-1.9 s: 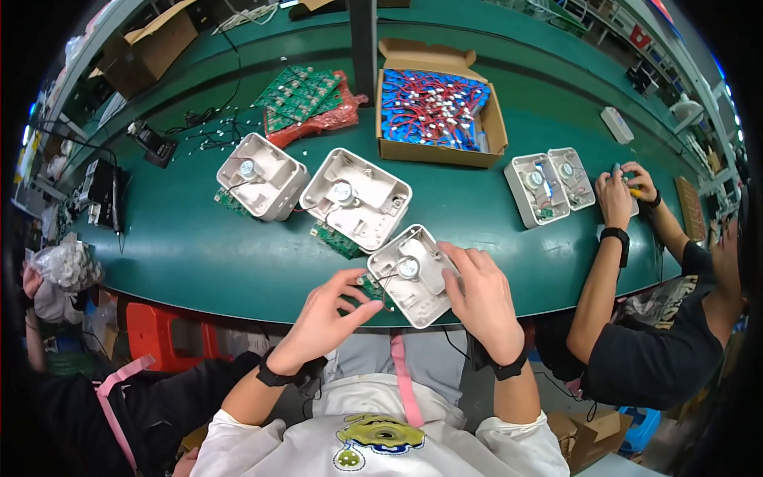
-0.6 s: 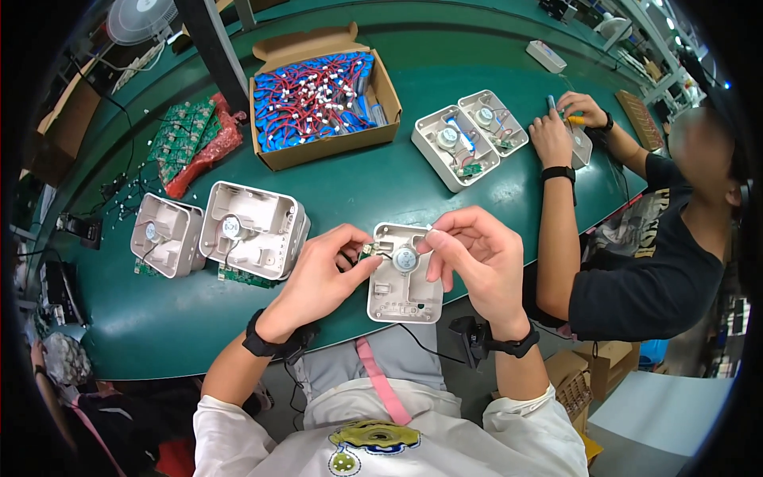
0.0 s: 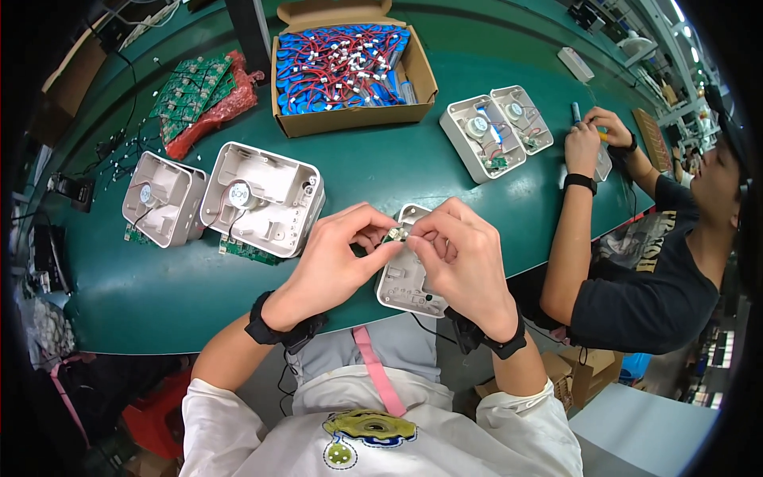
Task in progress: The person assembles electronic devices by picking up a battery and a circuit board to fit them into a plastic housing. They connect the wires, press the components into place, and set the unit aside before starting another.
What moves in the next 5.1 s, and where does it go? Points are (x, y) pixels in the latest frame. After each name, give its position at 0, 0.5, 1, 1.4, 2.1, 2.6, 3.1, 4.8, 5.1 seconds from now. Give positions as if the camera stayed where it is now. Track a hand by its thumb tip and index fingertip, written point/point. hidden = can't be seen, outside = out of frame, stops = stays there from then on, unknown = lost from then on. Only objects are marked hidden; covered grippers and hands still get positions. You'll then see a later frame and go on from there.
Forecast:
blue battery with red wire: hidden hidden hidden hidden (445, 189) (457, 238) (430, 276) hidden (442, 281)
left hand: (396, 247)/(391, 228) (391, 248)/(387, 234) (381, 248)/(376, 231) (389, 258)/(382, 242) (383, 260)/(376, 245) (382, 252)/(375, 237) (383, 252)/(373, 239) (378, 258)/(382, 241) (378, 262)/(384, 247)
right hand: (417, 238)/(421, 233) (411, 240)/(415, 235) (405, 227)/(408, 220) (388, 88)/(395, 86) (496, 109)/(469, 102) (505, 198)/(485, 193) (420, 260)/(414, 258) (396, 254)/(401, 255) (404, 254)/(403, 257)

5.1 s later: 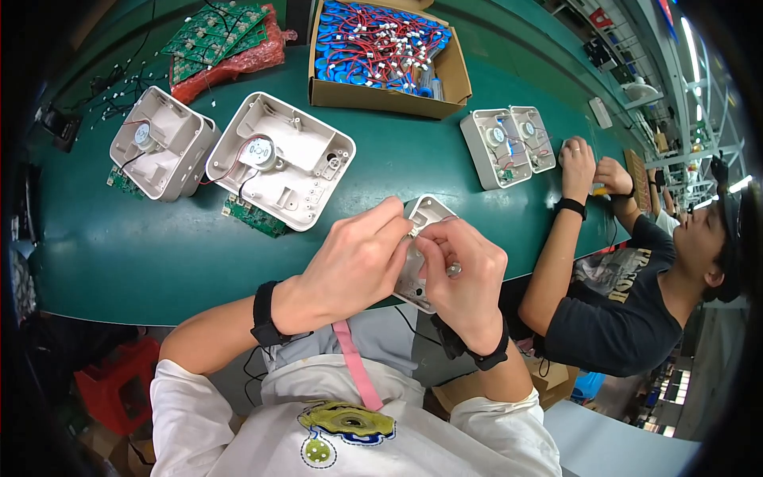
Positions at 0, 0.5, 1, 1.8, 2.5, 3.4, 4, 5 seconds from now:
white plastic housing with speaker: (417, 256) (417, 256) (417, 256) (414, 239) (417, 238) (423, 242) (424, 244) (430, 244)
green circuit board: (410, 234) (405, 221) (401, 208) (383, 216) stops
blue battery with red wire: (453, 270) (434, 263) (458, 214) (449, 216) stops
left hand: (400, 242)/(412, 227) (405, 233)/(406, 220) (408, 222)/(418, 203) (434, 307)/(449, 281) (428, 302)/(447, 275) (430, 290)/(447, 266) (426, 290)/(434, 274) (410, 277)/(433, 242)
right hand: (428, 236)/(429, 239) (431, 228)/(437, 224) (470, 220)/(477, 202) (474, 275)/(483, 252) (472, 274)/(481, 253) (447, 302)/(456, 278) (442, 302)/(453, 281) (463, 296)/(484, 263)

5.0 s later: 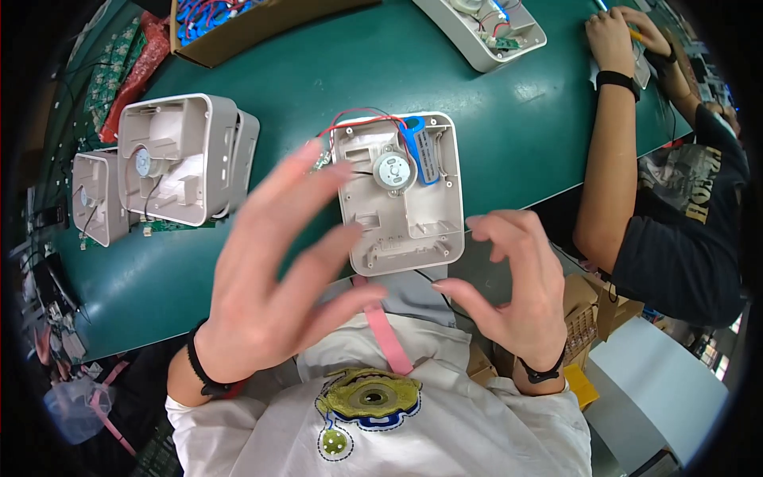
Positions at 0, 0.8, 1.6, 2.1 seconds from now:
white plastic housing with speaker: (398, 193) (398, 193) (394, 147) (418, 56)
green circuit board: (321, 163) (357, 239) (401, 208) hidden
blue battery with red wire: (420, 150) (424, 161) (421, 123) (446, 32)
left hand: (347, 266)/(354, 216) (340, 231)/(333, 194) (354, 262)/(378, 221) (180, 295)/(159, 272)
right hand: (451, 271)/(474, 220) (434, 174)/(431, 122) (388, 240)/(440, 141) (414, 117)/(450, 51)

